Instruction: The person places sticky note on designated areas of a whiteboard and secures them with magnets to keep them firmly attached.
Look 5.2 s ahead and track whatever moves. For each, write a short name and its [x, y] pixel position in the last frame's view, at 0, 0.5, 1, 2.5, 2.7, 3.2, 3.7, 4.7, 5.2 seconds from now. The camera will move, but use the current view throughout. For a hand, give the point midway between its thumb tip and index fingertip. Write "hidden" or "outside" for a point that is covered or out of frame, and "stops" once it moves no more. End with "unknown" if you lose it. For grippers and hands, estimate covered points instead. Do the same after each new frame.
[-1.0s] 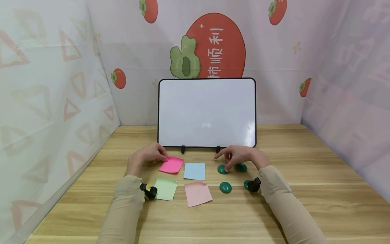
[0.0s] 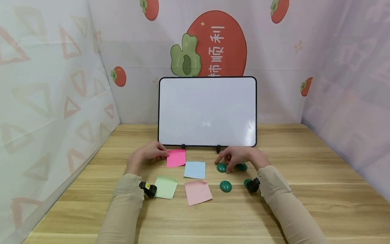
hot pink sticky note: [176, 159] [176, 158] [176, 158] [176, 155] [176, 152] [177, 148] [177, 137] [174, 122] [172, 122]
round green magnet: [222, 167] [221, 167] [220, 167] [217, 162] stops
left hand: [167, 157] [166, 157] [166, 157] [168, 152] [168, 149] [169, 145] [168, 134] [165, 118] [164, 118]
right hand: [221, 169] [221, 169] [221, 169] [217, 163] [217, 163] [216, 163] [216, 162] stops

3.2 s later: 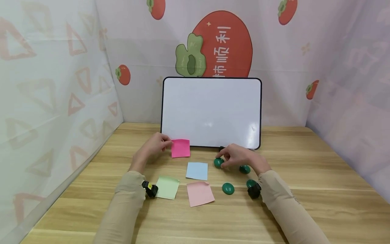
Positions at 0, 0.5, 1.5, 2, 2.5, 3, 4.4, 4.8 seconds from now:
hot pink sticky note: [180, 148] [180, 138] [177, 122] stops
round green magnet: [219, 163] [219, 163] [220, 162] [218, 160] [216, 156] [210, 149] [184, 126] [181, 122]
left hand: [172, 145] [172, 133] [168, 118] stops
right hand: [219, 164] [219, 163] [220, 163] [218, 161] [217, 158] [210, 150] [184, 128] [181, 124]

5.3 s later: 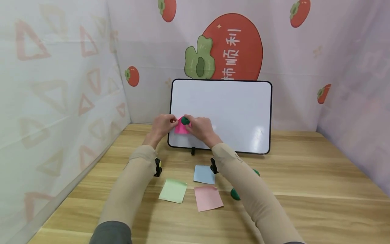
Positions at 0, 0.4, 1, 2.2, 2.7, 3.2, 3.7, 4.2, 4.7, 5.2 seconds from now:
left hand: [177, 122] [178, 121] [177, 121] [176, 120] [175, 121] [177, 121] [179, 124] [182, 132] [180, 140] [176, 152]
right hand: [185, 121] [184, 118] [183, 116] [184, 116] [189, 120] [192, 124] [203, 129] [207, 137] [212, 147] [219, 159]

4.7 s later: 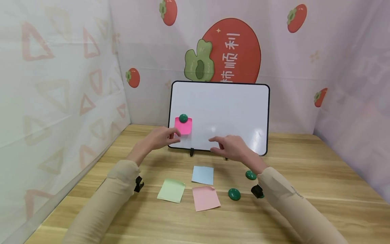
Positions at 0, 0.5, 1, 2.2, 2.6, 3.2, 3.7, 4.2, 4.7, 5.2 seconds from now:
left hand: [179, 140] [175, 153] [172, 165] [169, 178] [168, 182] [166, 184] [164, 183] [165, 183] [165, 183] [168, 181]
right hand: [210, 147] [217, 159] [222, 170] [227, 187] [228, 189] [231, 191] [232, 194] stops

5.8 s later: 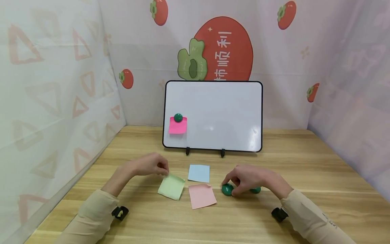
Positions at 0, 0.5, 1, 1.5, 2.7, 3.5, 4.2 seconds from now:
light green sticky note: [172, 186] [180, 171] [183, 163] [185, 159] [194, 139] [197, 130] [196, 127]
left hand: [167, 176] [171, 164] [174, 157] [178, 149] [188, 130] [191, 122] [191, 118]

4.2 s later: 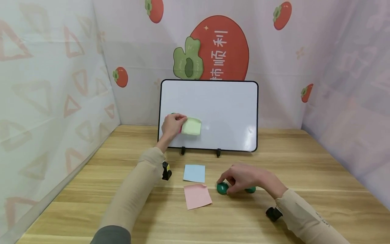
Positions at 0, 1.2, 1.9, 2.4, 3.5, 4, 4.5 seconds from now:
round green magnet: [222, 188] [215, 176] [208, 162] [207, 154] [196, 139] [194, 130] [194, 122]
right hand: [223, 189] [216, 178] [209, 164] [207, 156] [197, 142] [195, 131] [194, 123]

